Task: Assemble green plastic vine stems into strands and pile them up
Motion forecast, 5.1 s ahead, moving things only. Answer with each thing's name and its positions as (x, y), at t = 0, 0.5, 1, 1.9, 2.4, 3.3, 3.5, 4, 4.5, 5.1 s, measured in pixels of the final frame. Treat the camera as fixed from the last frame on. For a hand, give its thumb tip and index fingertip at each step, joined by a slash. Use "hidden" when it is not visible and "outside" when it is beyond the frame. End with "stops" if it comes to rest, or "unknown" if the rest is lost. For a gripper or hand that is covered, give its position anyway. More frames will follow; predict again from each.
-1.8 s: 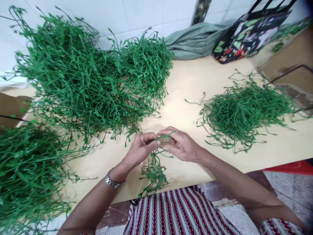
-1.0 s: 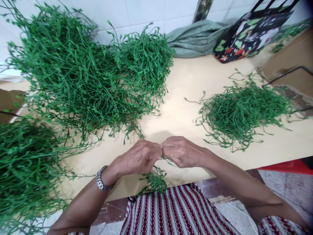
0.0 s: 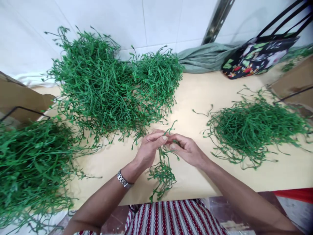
small tangled bunch of green plastic vine stems: (162, 170) (164, 173) (166, 175) (169, 177) (169, 184) (177, 165) (176, 168) (179, 172) (180, 173) (182, 172)
left hand: (169, 138)/(172, 137) (167, 146)/(167, 145) (169, 151)/(164, 151) (171, 149)/(163, 153) (173, 162)/(165, 163) (166, 143)/(165, 144) (170, 145)/(169, 142) (171, 148)/(167, 147) (166, 144)/(161, 141) (170, 145)/(165, 144)
right hand: (169, 144)/(167, 144) (167, 149)/(167, 150) (168, 151)/(166, 152) (168, 149)/(166, 150) (174, 161)/(176, 164) (169, 145)/(166, 148) (165, 150)/(166, 149) (168, 151)/(168, 155) (169, 150)/(163, 149) (165, 150)/(166, 153)

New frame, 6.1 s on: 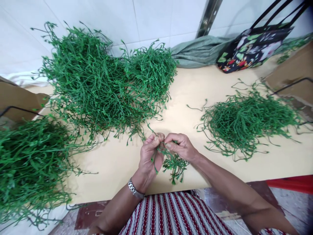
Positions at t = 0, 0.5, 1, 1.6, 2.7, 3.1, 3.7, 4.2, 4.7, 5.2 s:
small tangled bunch of green plastic vine stems: (175, 163) (164, 161) (164, 160) (168, 157) (167, 165) (165, 158) (165, 162) (167, 140) stops
branched green plastic vine sprig: hidden (155, 124) (157, 123) (154, 130) (159, 130) (157, 136) (155, 137) (154, 134) (155, 134) (150, 132)
small handful of green plastic vine stems: hidden (182, 137) (175, 138) (181, 132) (170, 151) (170, 149) (169, 153) (168, 151) (166, 154) (248, 116)
left hand: (163, 138)/(160, 139) (158, 132)/(155, 134) (157, 131)/(156, 133) (159, 146)/(157, 139) (158, 141)/(158, 140) (161, 145)/(159, 143) (159, 144)/(154, 145) (161, 143)/(158, 141) (156, 140)/(152, 143) (150, 140)/(148, 144)
right hand: (165, 145)/(165, 148) (177, 130)/(176, 135) (164, 139)/(163, 141) (168, 132)/(169, 135) (162, 152)/(160, 151) (162, 149)/(160, 151) (162, 152)/(163, 158) (158, 152)/(159, 150) (156, 155)/(162, 164) (231, 115)/(230, 120)

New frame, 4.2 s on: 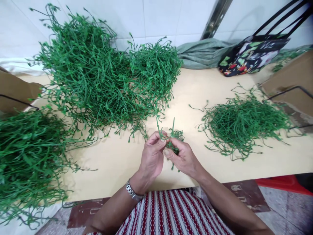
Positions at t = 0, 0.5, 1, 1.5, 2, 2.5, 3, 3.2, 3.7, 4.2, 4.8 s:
small tangled bunch of green plastic vine stems: (175, 140) (175, 140) (175, 140) (175, 140) (175, 140) (166, 147) (167, 150) (167, 148) (168, 162) (167, 154) (166, 155)
branched green plastic vine sprig: (160, 131) (161, 131) (155, 129) (148, 136) (143, 139) hidden hidden hidden hidden hidden hidden
small handful of green plastic vine stems: (173, 149) (171, 151) (251, 117) hidden hidden hidden hidden hidden hidden hidden hidden
left hand: (168, 140)/(164, 138) (163, 137)/(159, 139) (156, 137)/(153, 141) (150, 144)/(149, 148) (142, 147)/(142, 151) (156, 148)/(164, 141) (161, 148)/(168, 148) (162, 147)/(169, 147) (162, 151)/(164, 154) (164, 146)/(169, 148) (161, 148)/(166, 151)
right hand: (163, 149)/(164, 148) (162, 152)/(167, 161) (236, 116)/(233, 120) (232, 109)/(236, 103) (178, 128)/(176, 126) (172, 140)/(168, 142) (171, 145)/(165, 146) (170, 144)/(165, 145) (169, 146)/(168, 151) (164, 149)/(160, 141) (169, 147)/(166, 149)

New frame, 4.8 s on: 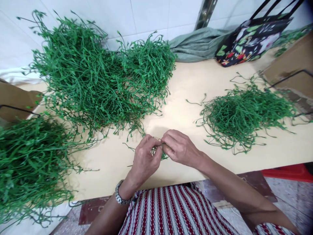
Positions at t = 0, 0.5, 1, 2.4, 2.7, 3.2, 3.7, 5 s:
small tangled bunch of green plastic vine stems: (162, 152) (164, 158) (162, 154) (156, 154) (160, 144) (156, 145) (157, 152) (155, 145)
left hand: (158, 146)/(163, 148) (160, 149)/(162, 152) (160, 150)/(160, 154) (150, 146)/(158, 145) (150, 148)/(155, 135) (148, 147)/(158, 143) (150, 148)/(154, 148) (150, 150)/(155, 154)
right hand: (165, 144)/(163, 146) (165, 151)/(164, 149) (165, 148)/(163, 149) (169, 146)/(161, 141) (171, 140)/(167, 142) (168, 141)/(165, 141) (169, 145)/(165, 142) (161, 146)/(160, 151)

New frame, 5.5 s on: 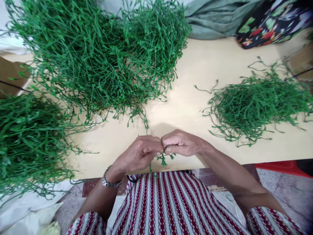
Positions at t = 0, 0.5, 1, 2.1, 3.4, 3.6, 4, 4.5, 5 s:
small tangled bunch of green plastic vine stems: (162, 157) (161, 161) (159, 148) (166, 157) (162, 151) (164, 152) (162, 143) (165, 139) (167, 132)
small handful of green plastic vine stems: hidden hidden hidden (173, 154) (170, 147) (170, 150) (175, 138) stops
left hand: (157, 150)/(162, 161) (161, 154)/(162, 163) (149, 142)/(154, 148) (155, 156)/(155, 166) (157, 152)/(161, 156) (158, 154)/(157, 161) (162, 142)/(163, 146) (162, 140)/(166, 140) (159, 139)/(160, 143)
right hand: (165, 153)/(171, 156) (167, 156)/(169, 160) (168, 135)/(165, 137) (167, 161)/(173, 163) (164, 151)/(168, 154) (166, 154)/(171, 158) (169, 142)/(170, 143) (163, 141)/(159, 138) (163, 141)/(161, 143)

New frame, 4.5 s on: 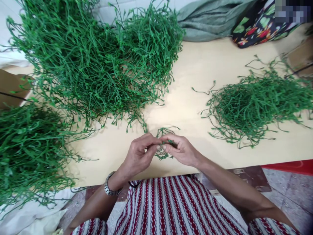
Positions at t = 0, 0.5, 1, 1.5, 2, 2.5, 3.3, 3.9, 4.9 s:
small tangled bunch of green plastic vine stems: (163, 144) (165, 136) (168, 141) (162, 128) (163, 132) (168, 139) (163, 143) (165, 150) (163, 149)
small handful of green plastic vine stems: (170, 142) (171, 144) (231, 122) outside hidden hidden hidden hidden hidden
left hand: (160, 146)/(164, 145) (158, 144)/(159, 148) (154, 156)/(163, 162) (154, 137)/(158, 135) (153, 140)/(158, 143) (156, 151)/(164, 149) (156, 149)/(160, 152) (158, 152)/(162, 155) (161, 152)/(164, 156)
right hand: (161, 146)/(157, 143) (161, 146)/(159, 148) (173, 153)/(173, 159) outside (273, 89)/(275, 83) (173, 136)/(167, 133) (167, 160)/(159, 137) (168, 154)/(163, 150) (165, 154)/(168, 155)

